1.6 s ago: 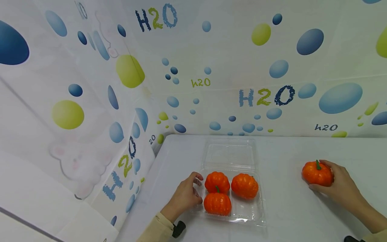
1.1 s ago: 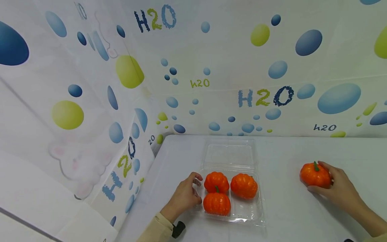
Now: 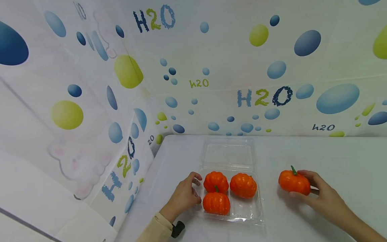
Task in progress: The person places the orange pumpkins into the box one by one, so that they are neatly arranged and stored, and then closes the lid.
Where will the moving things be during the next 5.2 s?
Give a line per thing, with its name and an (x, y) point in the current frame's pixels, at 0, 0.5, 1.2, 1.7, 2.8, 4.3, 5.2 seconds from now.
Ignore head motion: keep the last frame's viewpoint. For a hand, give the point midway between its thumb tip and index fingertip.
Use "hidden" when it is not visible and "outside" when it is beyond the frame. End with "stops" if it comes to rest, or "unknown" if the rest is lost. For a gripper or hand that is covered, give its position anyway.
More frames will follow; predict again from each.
small orange pumpkin with green stem: (294, 183) (285, 187) (274, 190) (271, 190) (252, 201) (245, 207) (244, 207)
right hand: (290, 182) (281, 186) (274, 186) (273, 185) (252, 197) (241, 203) (238, 205)

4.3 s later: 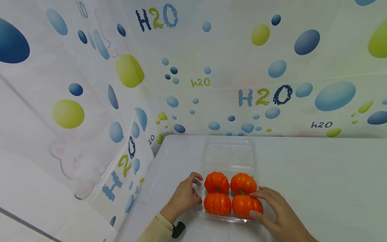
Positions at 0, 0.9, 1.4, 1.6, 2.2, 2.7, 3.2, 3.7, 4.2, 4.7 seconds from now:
left hand: (197, 190) (197, 190) (198, 185) (198, 180) (194, 151) (190, 121) (184, 123) (176, 136) (182, 142) (183, 141)
right hand: (244, 203) (240, 205) (240, 203) (241, 202) (246, 177) (260, 122) (267, 115) (273, 138) (268, 143) (266, 140)

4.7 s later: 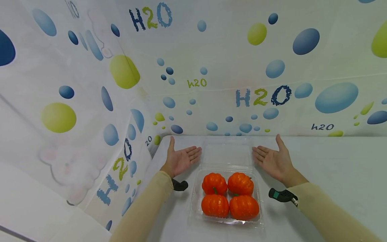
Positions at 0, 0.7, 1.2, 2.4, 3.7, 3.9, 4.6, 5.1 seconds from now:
clear plastic box with hinged lid: (227, 182) (227, 180) (228, 181) (227, 191) (226, 195) stops
left hand: (180, 142) (176, 137) (174, 136) (180, 167) (183, 187) (184, 192) (184, 210) (185, 220)
right hand: (264, 141) (264, 134) (266, 135) (260, 167) (259, 195) (258, 200) (257, 218) (253, 228)

